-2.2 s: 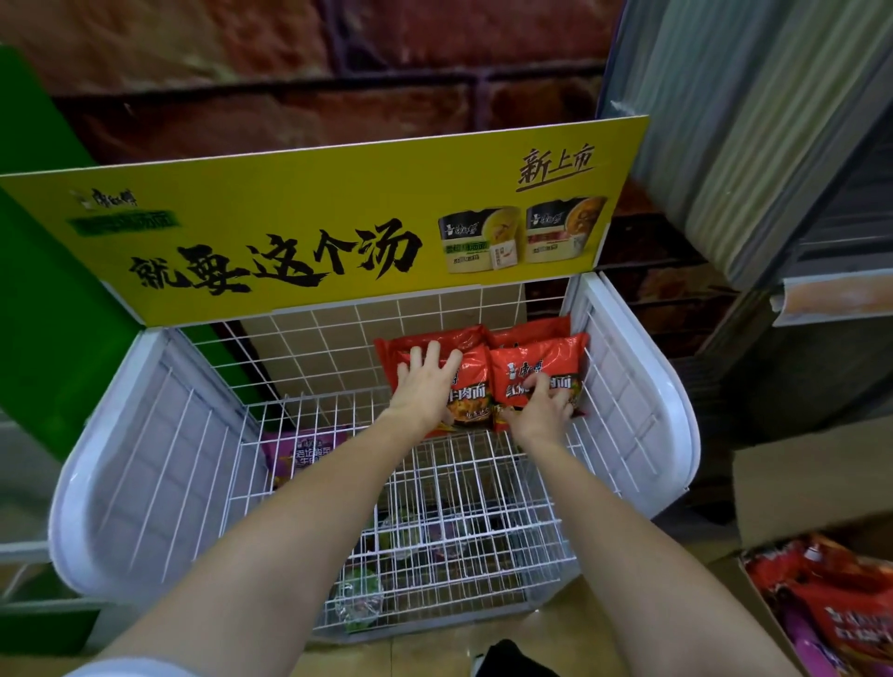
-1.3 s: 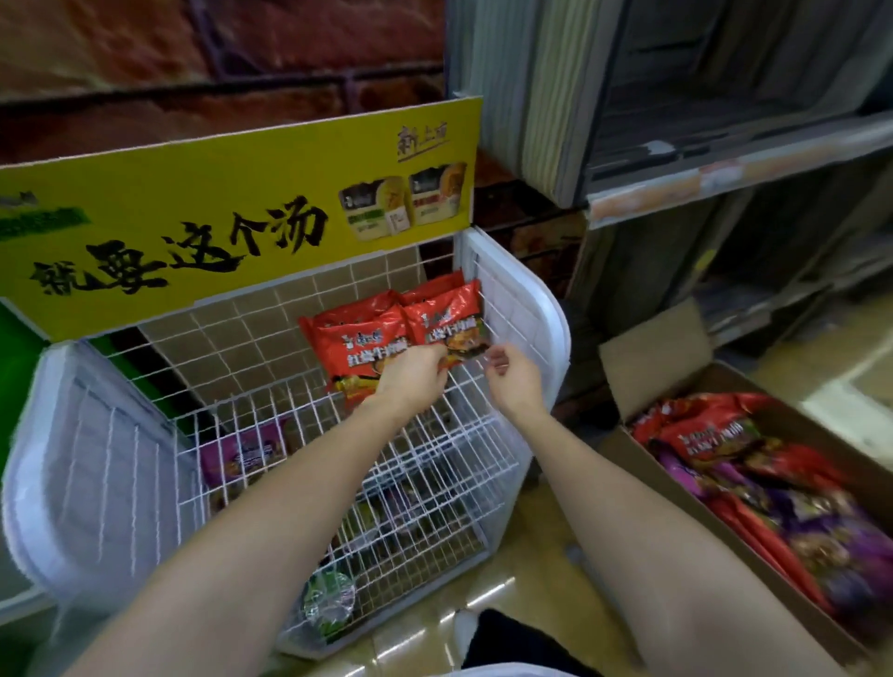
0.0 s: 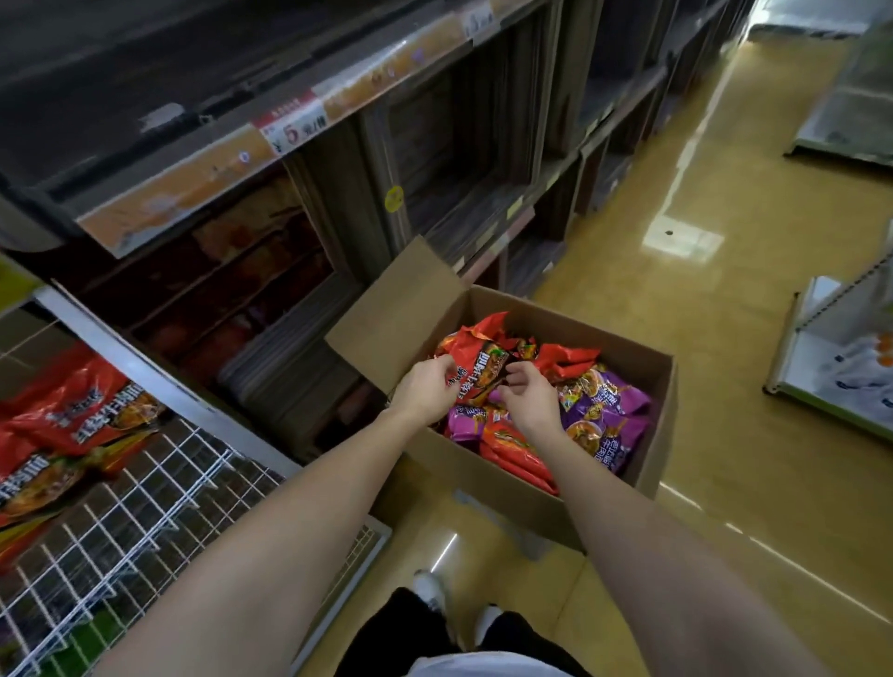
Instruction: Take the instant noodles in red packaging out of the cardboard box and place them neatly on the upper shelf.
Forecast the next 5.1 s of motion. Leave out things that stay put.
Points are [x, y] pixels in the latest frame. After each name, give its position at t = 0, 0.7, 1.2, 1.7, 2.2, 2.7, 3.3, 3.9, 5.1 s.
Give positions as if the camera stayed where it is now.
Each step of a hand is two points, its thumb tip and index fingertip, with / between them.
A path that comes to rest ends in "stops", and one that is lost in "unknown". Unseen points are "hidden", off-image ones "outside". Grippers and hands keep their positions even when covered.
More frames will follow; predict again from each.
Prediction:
red instant noodle packet: [474, 364] [465, 366] [476, 363] [484, 365] [455, 385] [356, 413] [116, 519] [89, 465] [107, 421]
left hand: [458, 380]/[455, 374] [460, 340]/[458, 330] [463, 339]/[468, 338] [477, 331]/[481, 334] [450, 378]/[406, 363] [355, 441]/[315, 423] [55, 567]/[35, 539] [30, 492]/[5, 486] [110, 448]/[85, 448]
right hand: [501, 386]/[507, 370] [488, 346]/[495, 330] [491, 350]/[493, 328] [495, 365]/[497, 354] [480, 377]/[479, 360] [387, 398]/[385, 384] [118, 532]/[149, 488] [61, 458]/[87, 433] [133, 448]/[142, 405]

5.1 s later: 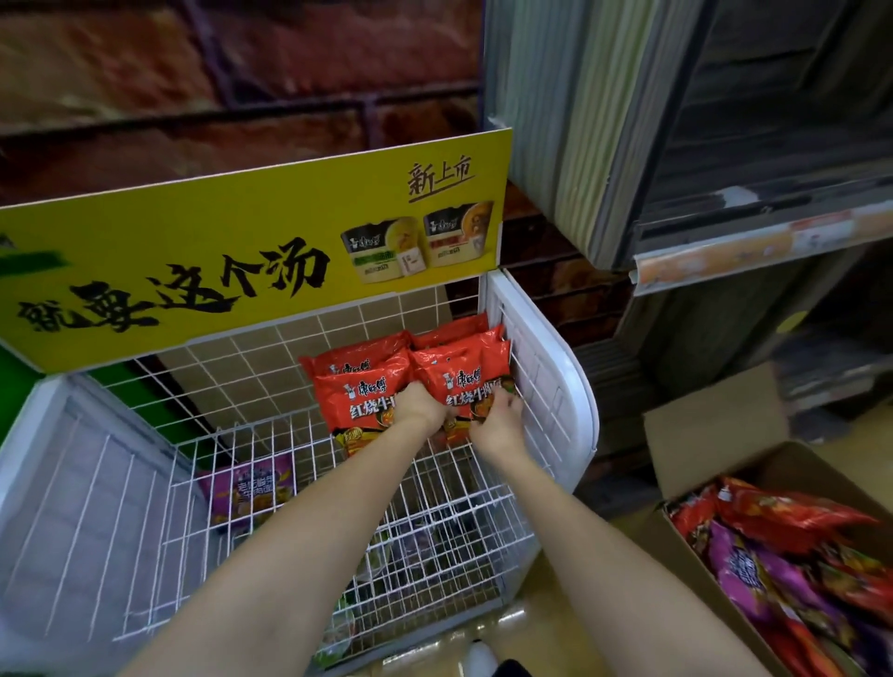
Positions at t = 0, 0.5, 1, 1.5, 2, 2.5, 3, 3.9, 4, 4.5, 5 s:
red instant noodle packet: hidden hidden [720, 514] [720, 514] [720, 514] [724, 517] [757, 509] [710, 467] [708, 461] [742, 474] [732, 430]
left hand: [462, 413]/[437, 399] [442, 429]/[436, 432] [501, 451]/[502, 458] [623, 487]/[625, 496] [740, 508]/[744, 518] [744, 499]/[740, 501] [723, 481]/[719, 486] [764, 468]/[718, 450] [775, 449]/[722, 438] [721, 449]/[687, 450] [747, 434]/[698, 425]
right hand: [477, 423]/[491, 390] [489, 417]/[497, 403] [545, 461]/[548, 458] [668, 508]/[670, 503] [770, 545]/[772, 521] [774, 524]/[772, 502] [803, 458]/[812, 463] [780, 460]/[800, 455] [778, 455]/[774, 449] [795, 473]/[760, 470] [814, 434]/[769, 428]

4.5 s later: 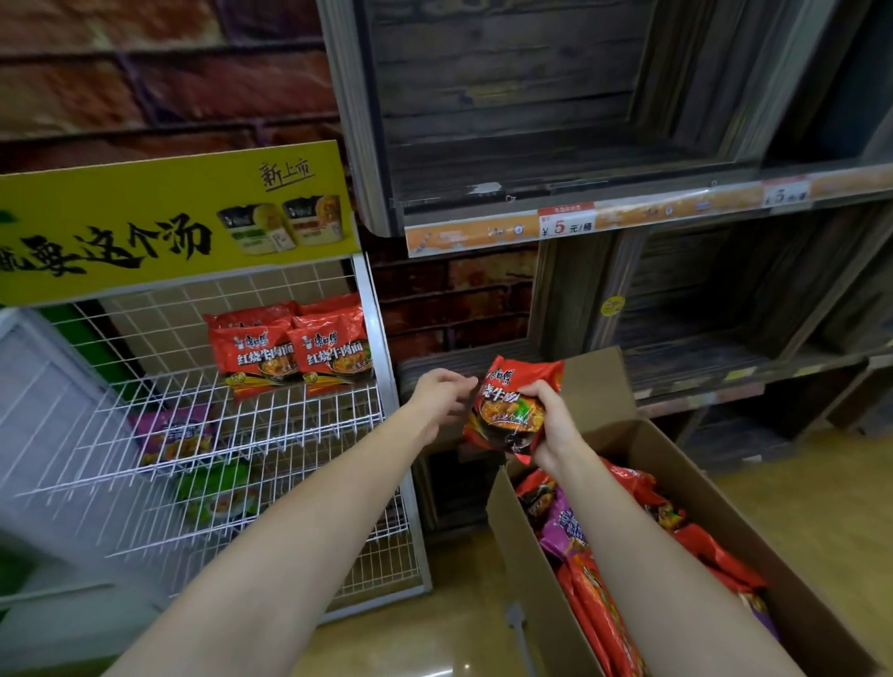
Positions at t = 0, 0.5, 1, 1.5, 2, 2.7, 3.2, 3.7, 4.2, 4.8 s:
red instant noodle packet: [511, 408] [507, 374] [400, 339] [296, 355] [264, 394] [261, 368] [253, 366] [251, 365] [255, 359] [231, 365]
left hand: [479, 379]/[467, 386] [484, 363]/[469, 363] [374, 336]/[372, 330] [267, 355]/[265, 350] [234, 396]/[236, 382] [244, 367]/[236, 362] [225, 364]/[207, 356] [257, 399]/[274, 347] [270, 389]/[280, 335] [268, 397]/[275, 367]
right hand: [513, 391]/[499, 394] [505, 353]/[521, 366] [392, 318]/[412, 313] [290, 351]/[317, 341] [268, 386]/[296, 373] [269, 365]/[291, 356] [280, 354]/[295, 349] [316, 381]/[329, 350] [316, 376]/[329, 344] [311, 387]/[324, 371]

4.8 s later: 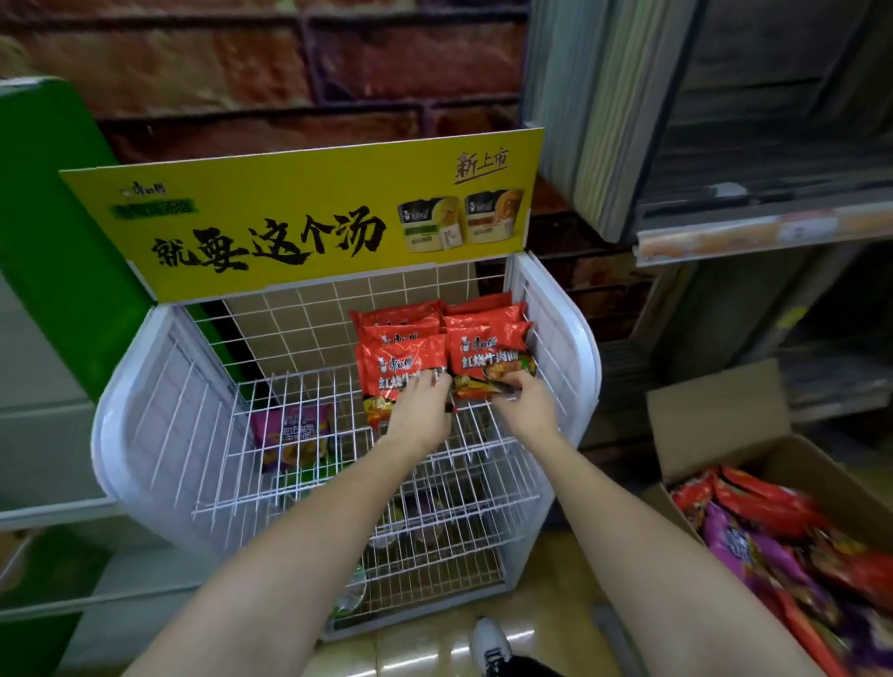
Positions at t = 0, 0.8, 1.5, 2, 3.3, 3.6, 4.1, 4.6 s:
red instant noodle packet: [402, 374] [418, 383] [407, 372] [401, 361] [407, 368] stops
red instant noodle packet: [802, 628] [802, 628] [802, 628] [802, 628] [802, 628] [802, 628] [802, 628] [820, 651]
left hand: [445, 411]/[446, 377] [465, 423]/[460, 408] [412, 418]/[393, 385] [402, 393]/[394, 372] [648, 485]/[649, 491] [740, 541]/[741, 545] [808, 609]/[810, 613] [792, 623]/[809, 615]
right hand: [491, 401]/[499, 383] [531, 423]/[532, 408] [433, 402]/[445, 388] [428, 385]/[436, 376] [665, 507]/[667, 500] [770, 582]/[778, 577] [856, 666]/[871, 667] [832, 662]/[840, 652]

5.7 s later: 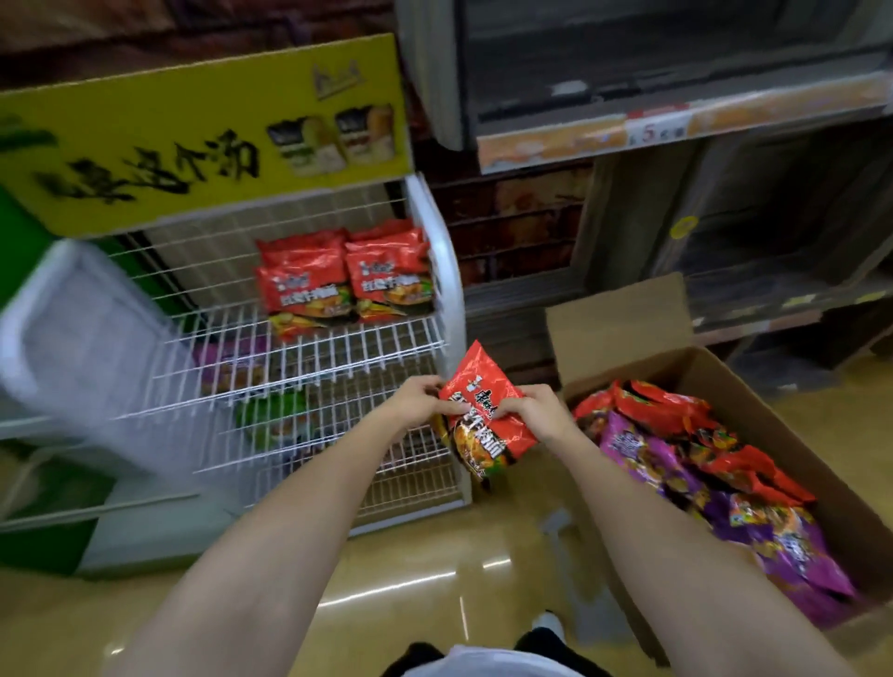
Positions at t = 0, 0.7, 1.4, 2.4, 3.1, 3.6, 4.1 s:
red instant noodle packet: [483, 413] [319, 313] [200, 288] [199, 270] [216, 283] [208, 286] [202, 275]
left hand: [472, 407]/[460, 391] [326, 327]/[313, 321] [197, 295]/[189, 299] [242, 289]/[232, 297] [220, 288]/[216, 293] [212, 306]/[205, 305] [218, 281]/[217, 287]
right hand: [491, 420]/[492, 415] [369, 327]/[389, 314] [244, 296]/[257, 289] [232, 296]/[259, 279] [257, 314]/[265, 305] [256, 319]/[264, 305] [232, 291]/[246, 277]

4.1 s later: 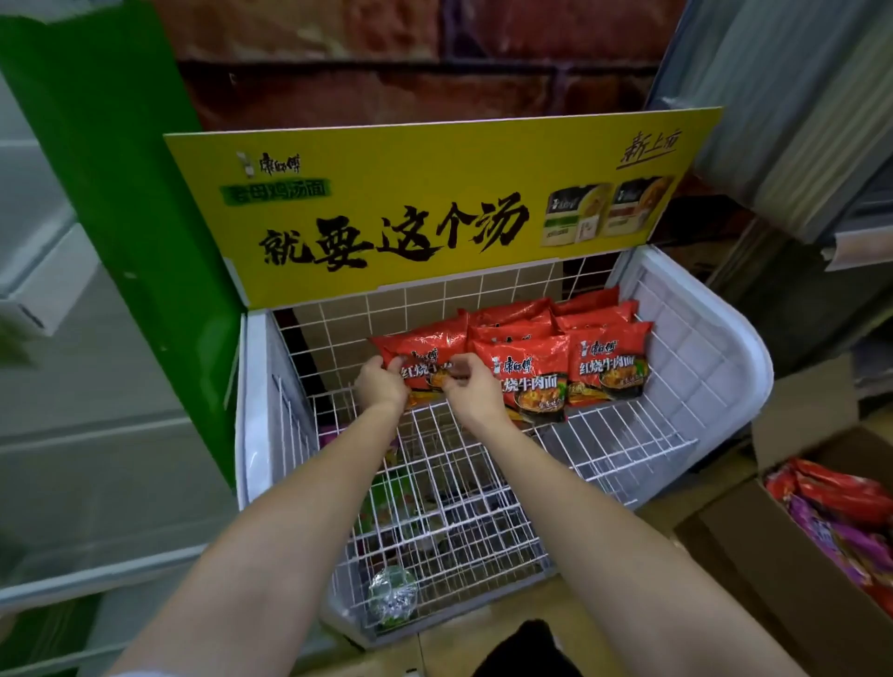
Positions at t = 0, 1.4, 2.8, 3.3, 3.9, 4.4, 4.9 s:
left hand: [398, 355]/[401, 365] [421, 358]/[385, 362] [500, 394]/[497, 396] [545, 397]/[551, 406] [756, 476]/[765, 489] outside outside
right hand: [447, 376]/[453, 357] [480, 397]/[516, 355] [531, 402]/[557, 378] [597, 407]/[598, 401] [786, 503]/[783, 500] outside outside

